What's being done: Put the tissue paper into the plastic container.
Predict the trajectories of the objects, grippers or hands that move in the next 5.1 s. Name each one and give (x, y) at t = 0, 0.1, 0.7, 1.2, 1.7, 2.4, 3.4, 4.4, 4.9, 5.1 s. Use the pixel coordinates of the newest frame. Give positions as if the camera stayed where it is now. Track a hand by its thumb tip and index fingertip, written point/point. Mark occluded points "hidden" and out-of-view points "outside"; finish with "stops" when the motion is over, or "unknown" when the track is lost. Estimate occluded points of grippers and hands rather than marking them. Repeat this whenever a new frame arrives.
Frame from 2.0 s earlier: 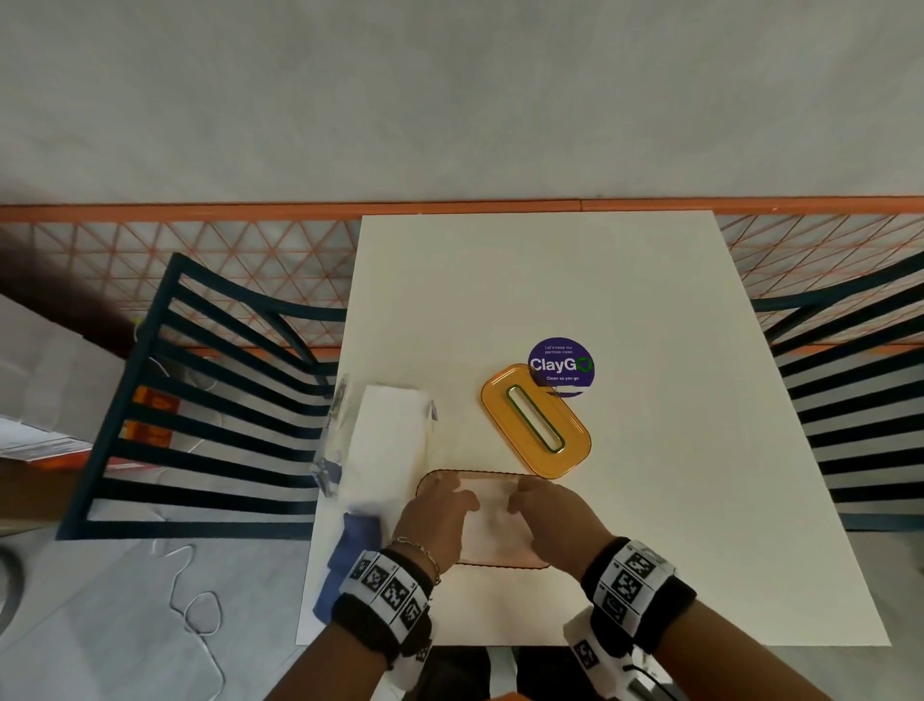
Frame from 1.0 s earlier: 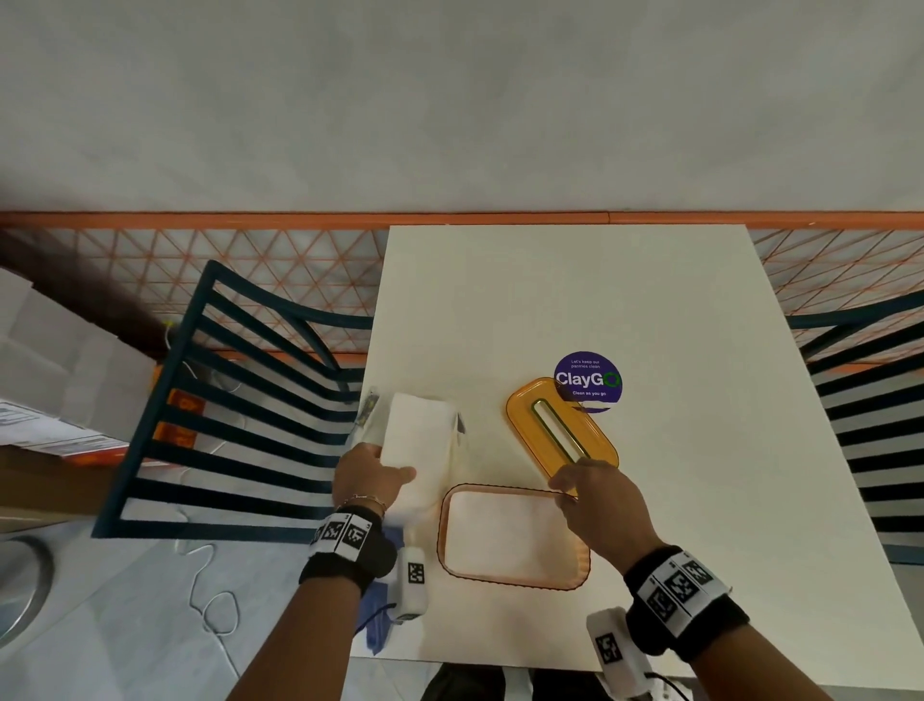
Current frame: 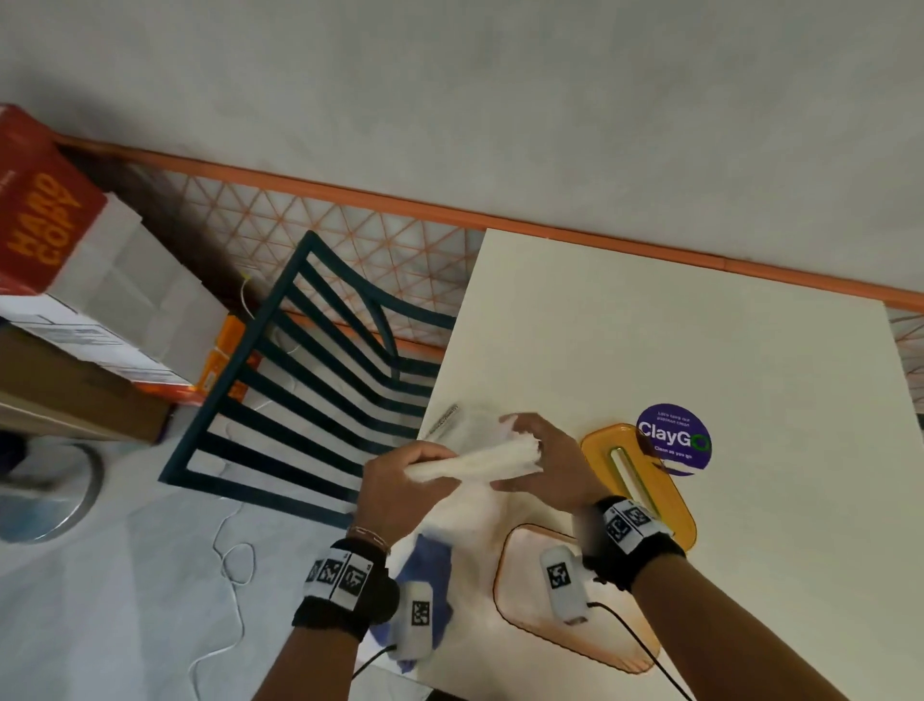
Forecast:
stack of white tissues: (478, 461) (471, 444) (462, 452) (488, 492) (469, 445) (476, 455) (622, 621) (612, 621) (635, 637) (635, 637)
left hand: (458, 479)/(455, 459) (445, 464)/(441, 437) (417, 431)/(443, 433) (447, 490)/(464, 492) (454, 478)/(430, 436) (449, 478)/(446, 455) (547, 569)/(531, 534) (541, 605)/(569, 571) (476, 504)/(479, 479) (481, 502)/(441, 461)
right hand: (495, 488)/(503, 429) (498, 466)/(511, 404) (499, 451)/(493, 392) (509, 485)/(506, 450) (484, 465)/(492, 433) (495, 480)/(498, 448) (623, 605)/(635, 589) (629, 626)/(616, 578) (644, 583)/(652, 554) (651, 577)/(653, 564)

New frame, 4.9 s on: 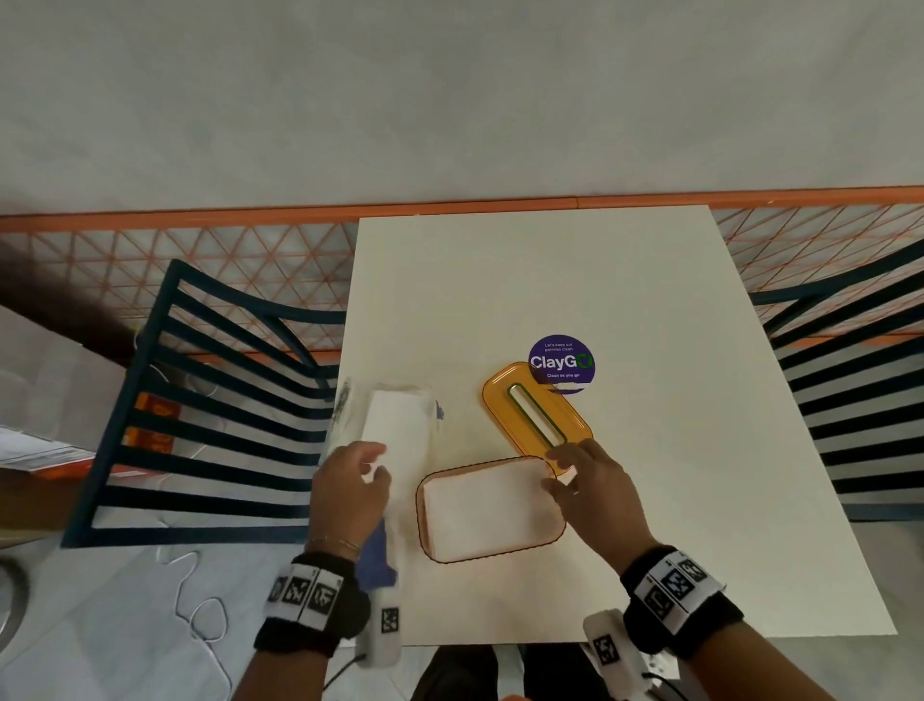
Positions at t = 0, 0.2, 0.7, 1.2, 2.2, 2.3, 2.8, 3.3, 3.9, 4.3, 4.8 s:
stack of white tissues: (396, 439) (396, 439) (395, 440) (384, 422) (481, 500) (483, 510) stops
left hand: (383, 467)/(382, 444) (394, 467)/(352, 442) (398, 473)/(364, 464) (374, 430)/(357, 418) (460, 481)/(457, 488) (468, 497)/(467, 499) (457, 506)/(450, 488) (460, 508)/(435, 478) (469, 534)/(477, 490) (453, 483)/(446, 468) (401, 471)/(354, 445)
right hand: (543, 488)/(545, 462) (550, 481)/(550, 471) (549, 482)/(551, 475) (528, 458)/(547, 437) (517, 489)/(537, 409) (514, 498)/(512, 437) (523, 483)/(511, 480) (536, 484)/(542, 498) (540, 513)/(520, 482) (535, 511)/(525, 474) (549, 480)/(551, 471)

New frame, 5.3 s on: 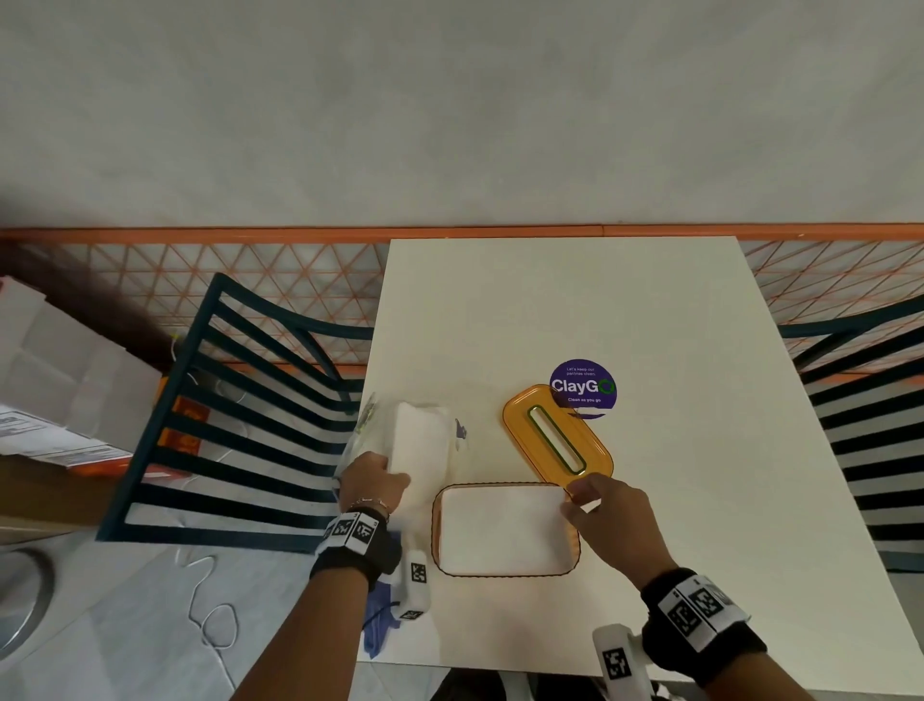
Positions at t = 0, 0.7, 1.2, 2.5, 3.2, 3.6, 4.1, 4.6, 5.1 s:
stack of white tissues: (419, 452) (487, 510) (503, 524) (511, 553) (501, 541) (500, 543) (498, 546) (503, 537) (492, 554)
left hand: (409, 475)/(391, 471) (469, 528)/(467, 502) (466, 524)/(458, 489) (452, 561)/(453, 538) (474, 541)/(470, 522) (474, 544)/(470, 525) stops
right hand: (562, 503)/(569, 492) (506, 530)/(499, 487) (532, 519)/(532, 492) (563, 555)/(560, 534) (533, 560)/(528, 529) (536, 553)/(533, 523) (538, 548)/(531, 540) (520, 564)/(522, 542) (509, 551)/(502, 535)

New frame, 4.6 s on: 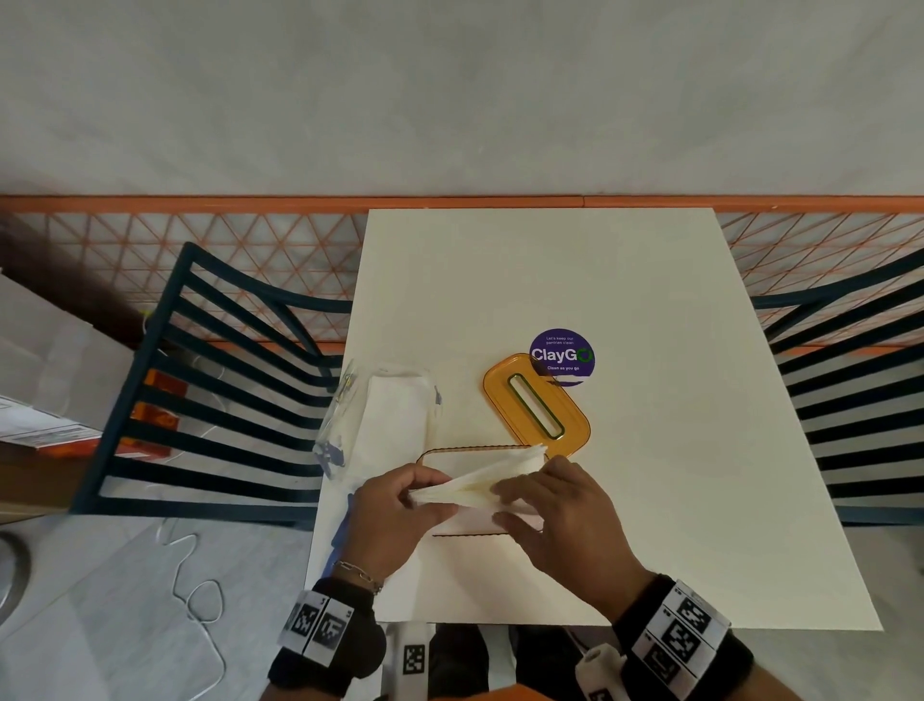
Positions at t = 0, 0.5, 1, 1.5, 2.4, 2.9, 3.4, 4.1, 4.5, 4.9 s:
stack of white tissues: (479, 487) (469, 501) (473, 505) (478, 487) (488, 499) (488, 494) stops
left hand: (455, 504)/(449, 483) (454, 508)/(447, 486) (454, 511)/(448, 490) (446, 498)/(456, 473) (454, 481)/(465, 461) (442, 487)/(423, 459) (440, 494)/(417, 447) (463, 511)/(476, 470) (462, 514)/(472, 468) (447, 526)/(460, 479)
right hand: (498, 519)/(500, 498) (488, 507)/(481, 492) (501, 508)/(504, 503) (522, 479)/(515, 453) (488, 490)/(498, 478) (519, 480)/(520, 468) (520, 477)/(538, 482) (524, 511)/(508, 474) (517, 505)/(501, 466) (522, 533)/(506, 466)

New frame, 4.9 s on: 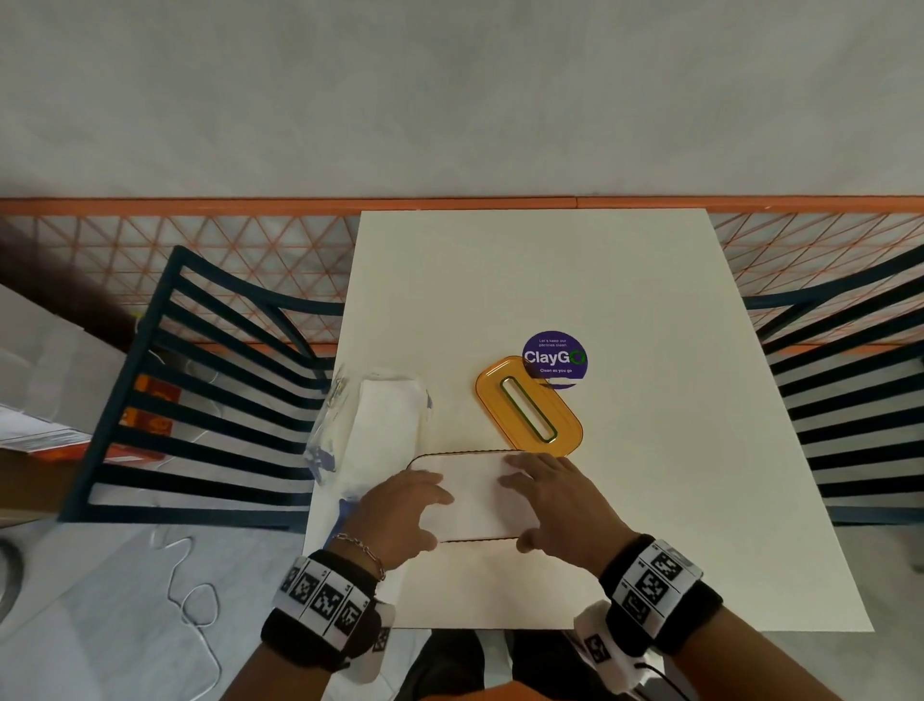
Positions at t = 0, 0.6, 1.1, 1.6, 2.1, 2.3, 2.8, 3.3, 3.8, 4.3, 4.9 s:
left hand: (437, 532)/(451, 485) (439, 526)/(440, 519) (439, 517)/(442, 518) (433, 522)/(431, 521) (467, 492)/(461, 487) (462, 486)/(455, 480) (457, 485)/(449, 480) (456, 493)/(448, 475) (446, 488)/(445, 483) (426, 519)/(441, 504) (508, 546)/(489, 486)
right hand: (513, 539)/(497, 472) (513, 536)/(514, 522) (523, 528)/(516, 523) (524, 520)/(523, 521) (520, 493)/(519, 490) (520, 484)/(517, 482) (525, 511)/(502, 471) (503, 481)/(507, 473) (512, 486)/(501, 478) (517, 506)/(504, 502) (517, 496)/(501, 500)

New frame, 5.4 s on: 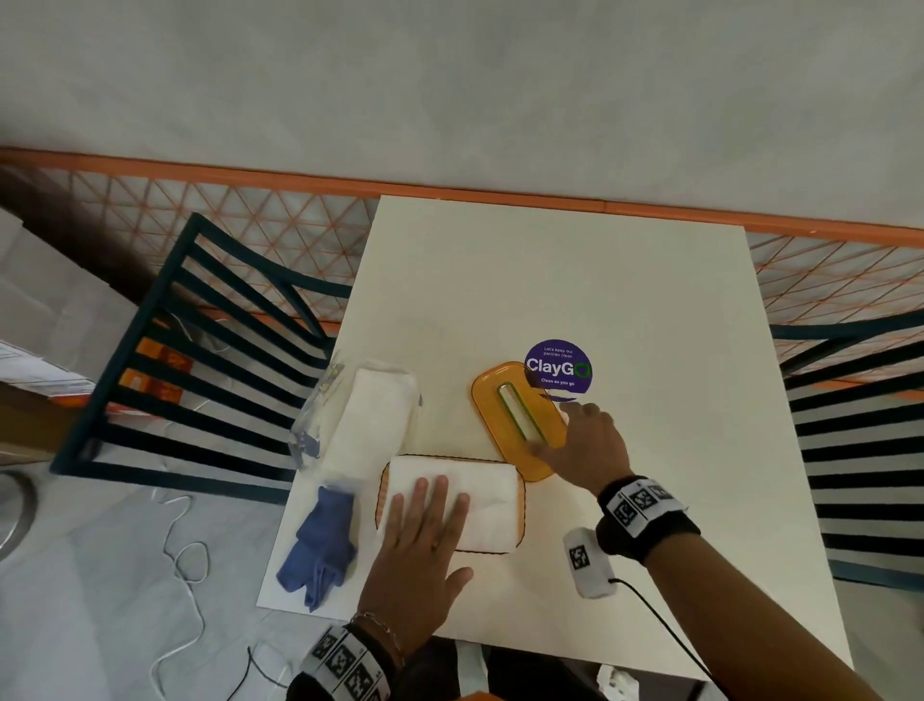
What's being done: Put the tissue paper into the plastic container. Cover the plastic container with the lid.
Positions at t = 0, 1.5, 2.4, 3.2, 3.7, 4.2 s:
clear orange plastic container: (450, 504) (450, 504) (439, 511) (477, 515) (489, 516) (489, 516)
orange slotted lid: (521, 418) (455, 498) (440, 505) (479, 512) (491, 512) (491, 512)
stack of white tissues: (452, 503) (452, 503) (452, 503) (482, 510) (492, 510) (497, 505)
left hand: (473, 578)/(459, 499) (453, 585)/(451, 517) (379, 501)/(378, 496) (475, 532)/(465, 501) (458, 496)/(458, 506) (464, 494)/(465, 505)
right hand: (526, 446)/(562, 410) (485, 582)/(474, 451) (472, 576)/(451, 455) (518, 516)/(518, 496) (525, 509)/(527, 507) (531, 501)/(533, 500)

